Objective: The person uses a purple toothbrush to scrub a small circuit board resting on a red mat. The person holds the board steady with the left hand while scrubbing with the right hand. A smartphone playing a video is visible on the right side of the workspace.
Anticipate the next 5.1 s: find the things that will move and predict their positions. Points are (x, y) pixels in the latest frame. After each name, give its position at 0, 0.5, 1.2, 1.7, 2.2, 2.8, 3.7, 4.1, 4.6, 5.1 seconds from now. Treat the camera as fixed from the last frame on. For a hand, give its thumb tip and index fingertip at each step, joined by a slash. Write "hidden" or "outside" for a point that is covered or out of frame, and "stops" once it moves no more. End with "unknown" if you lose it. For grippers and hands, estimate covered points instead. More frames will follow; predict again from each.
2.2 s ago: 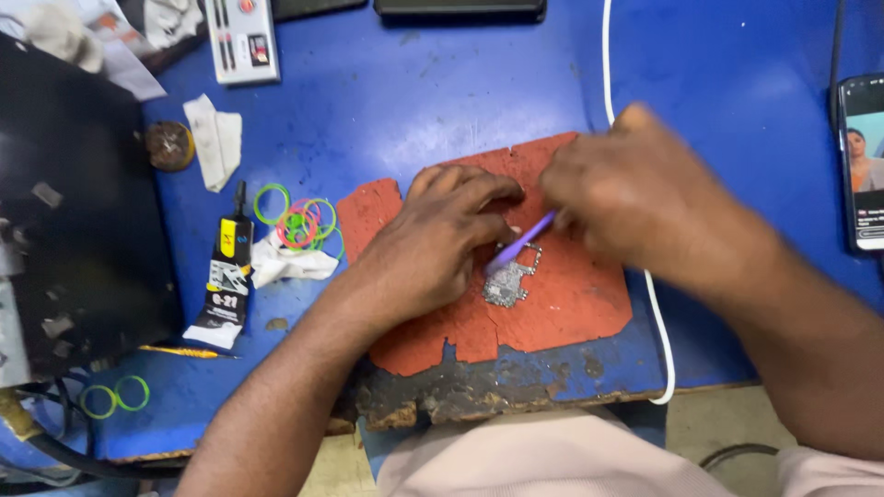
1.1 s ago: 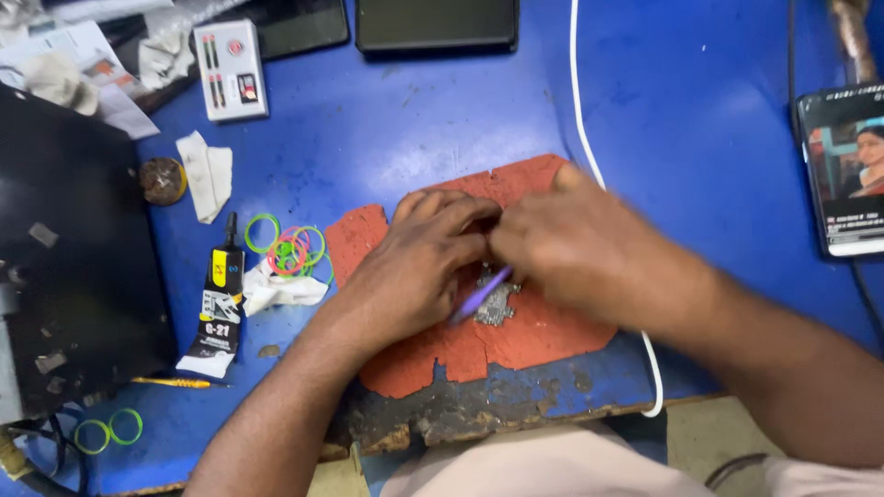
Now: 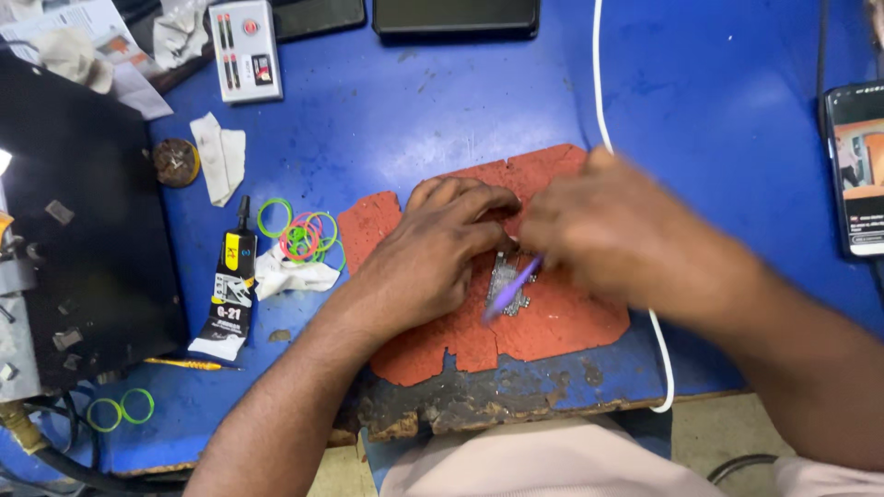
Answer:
purple toothbrush: (515, 284) (546, 237) (532, 260) (543, 255) (573, 199) (543, 222) (501, 249) (536, 213) (516, 259) (542, 214)
small circuit board: (511, 284) (511, 279) (511, 279) (512, 282) (511, 284) (539, 268) (492, 242) (509, 247) stops
left hand: (475, 259)/(510, 244) (477, 254)/(510, 243) (469, 247)/(501, 243) (470, 243)/(498, 237) (501, 280)/(507, 234) (526, 302)/(537, 223) (480, 219)/(489, 202) (482, 218)/(504, 211) (482, 216)/(499, 205) (475, 217)/(496, 213)
right hand: (560, 254)/(530, 245) (584, 216)/(582, 201) (581, 250)/(547, 229) (580, 231)/(561, 216) (601, 168)/(605, 153) (569, 198)/(570, 182) (528, 219)/(517, 197) (559, 181)/(564, 166) (558, 218)/(553, 210) (582, 176)/(575, 166)

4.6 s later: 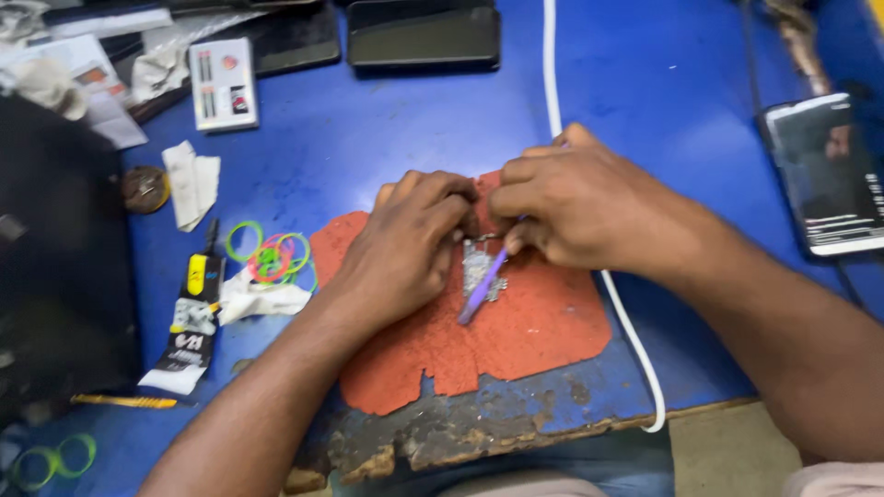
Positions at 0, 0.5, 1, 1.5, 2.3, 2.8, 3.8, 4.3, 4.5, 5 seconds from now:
purple toothbrush: (488, 279) (510, 235) (499, 259) (489, 258) (510, 242) (487, 275) (486, 262) (500, 236) (500, 247) (493, 241)
right hand: (525, 238)/(519, 229) (545, 197)/(538, 188) (517, 225)/(519, 203) (523, 226)/(511, 212) (532, 207)/(528, 189) (527, 237)/(516, 228) (512, 237)/(515, 213) (526, 205)/(526, 185) (525, 221)/(523, 198) (523, 211)/(524, 194)

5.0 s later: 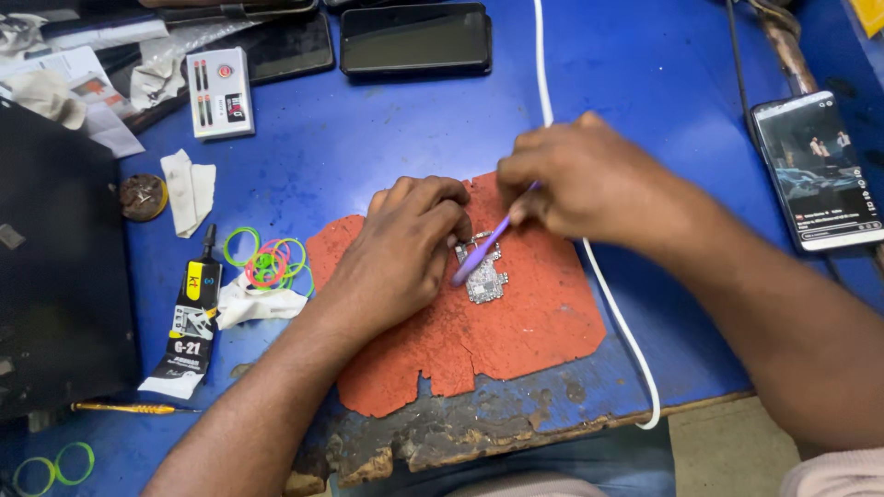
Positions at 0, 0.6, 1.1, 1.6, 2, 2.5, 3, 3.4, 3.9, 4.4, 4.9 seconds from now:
purple toothbrush: (486, 246) (496, 242) (505, 243) (517, 226) (501, 243) (521, 217) (506, 253) (520, 223) (509, 256) (530, 229) (532, 239)
small circuit board: (481, 269) (491, 257) (500, 251) (499, 256) stops
left hand: (446, 244)/(461, 235) (449, 242)/(459, 233) (457, 253)/(484, 216) (448, 264)/(474, 225) (455, 269)/(477, 232) (448, 267)/(474, 228) (452, 260)/(486, 232) stops
right hand: (515, 215)/(516, 199) (526, 214)/(526, 195) (534, 215)/(531, 194) (545, 196)/(545, 174) (535, 213)/(535, 198) (551, 183)/(544, 165) (541, 224)/(541, 209) (544, 195)/(542, 174) (548, 220)/(540, 209) (558, 198)/(551, 178) (564, 200)/(557, 189)

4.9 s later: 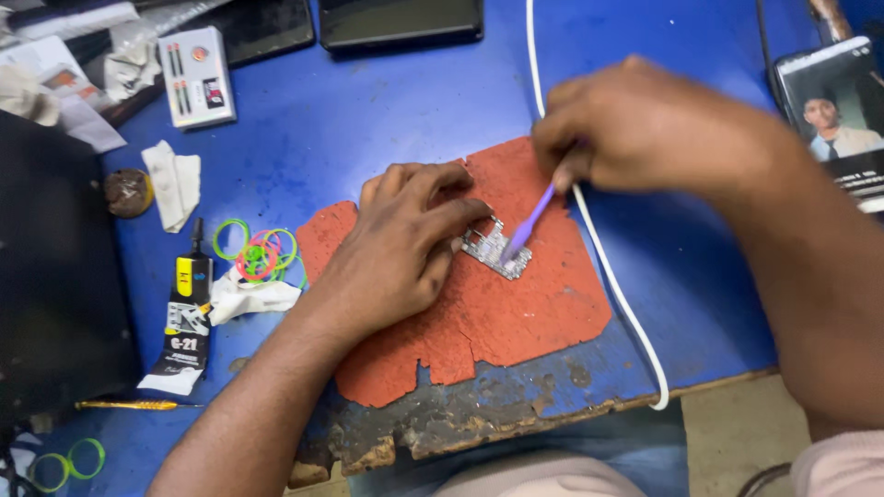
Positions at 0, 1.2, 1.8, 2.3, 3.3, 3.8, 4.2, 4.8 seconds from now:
purple toothbrush: (532, 221) (495, 245) (490, 246) (515, 208) (511, 215) (520, 219) (522, 210) (532, 206)
right hand: (565, 178)/(557, 166) (536, 206)/(525, 195) (529, 206)/(528, 193) (543, 179)/(545, 158) (545, 187)/(549, 168) (553, 188)/(550, 170) (549, 177)/(551, 159) (554, 173)/(552, 152)

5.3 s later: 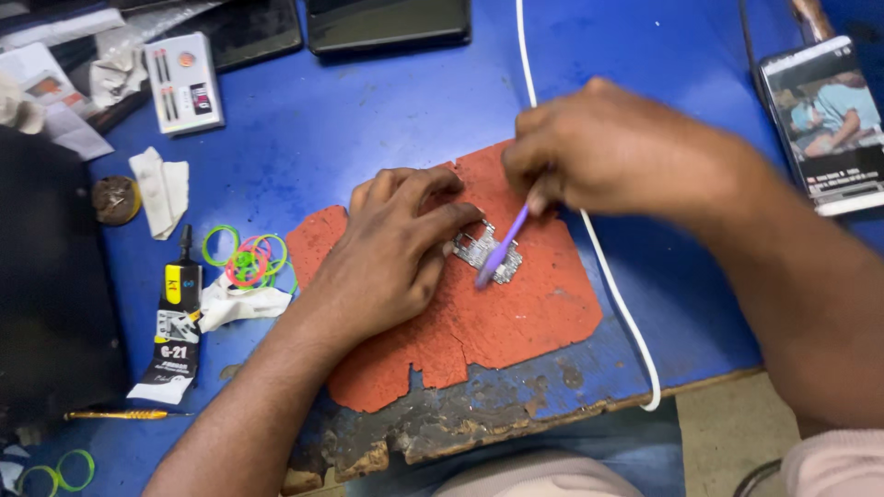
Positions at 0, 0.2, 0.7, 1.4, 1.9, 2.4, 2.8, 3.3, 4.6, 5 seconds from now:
purple toothbrush: (507, 242) (509, 230) (511, 234) (519, 215) (497, 255) (518, 217) (506, 244) (526, 216) (509, 228) (503, 219)
right hand: (540, 203)/(529, 188) (538, 197)/(541, 178) (541, 201)/(541, 184) (539, 184)/(540, 168) (536, 219)/(525, 209) (538, 185)/(540, 165) (539, 216)/(532, 192) (553, 182)/(549, 168) (530, 199)/(540, 179) (529, 193)/(535, 176)

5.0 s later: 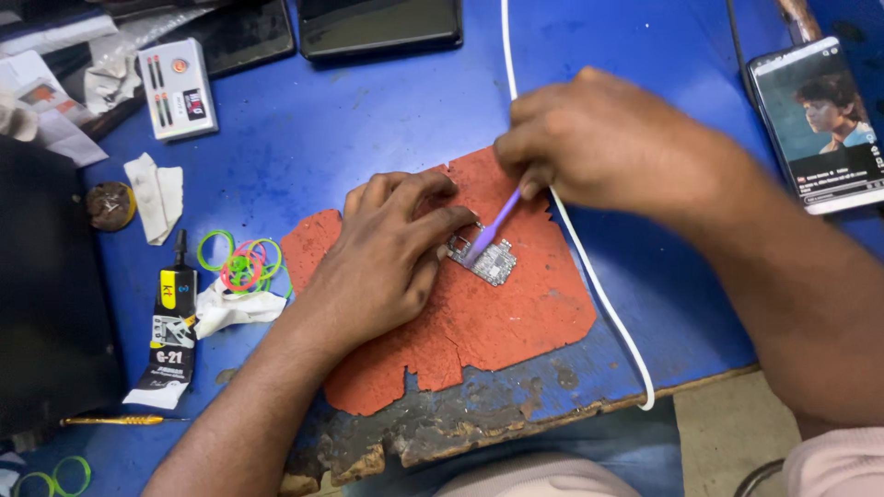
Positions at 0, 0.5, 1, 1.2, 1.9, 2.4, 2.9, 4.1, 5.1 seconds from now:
purple toothbrush: (499, 221) (489, 237) (489, 245) (503, 226) (509, 225) (501, 246) (504, 236) (521, 222) (483, 255)
right hand: (524, 194)/(530, 177) (521, 205)/(519, 192) (516, 219)/(516, 200) (528, 202)/(531, 184) (539, 189)/(531, 178) (526, 219)/(524, 196) (526, 210)/(534, 187) (545, 182)/(539, 171) (520, 225)/(507, 212)

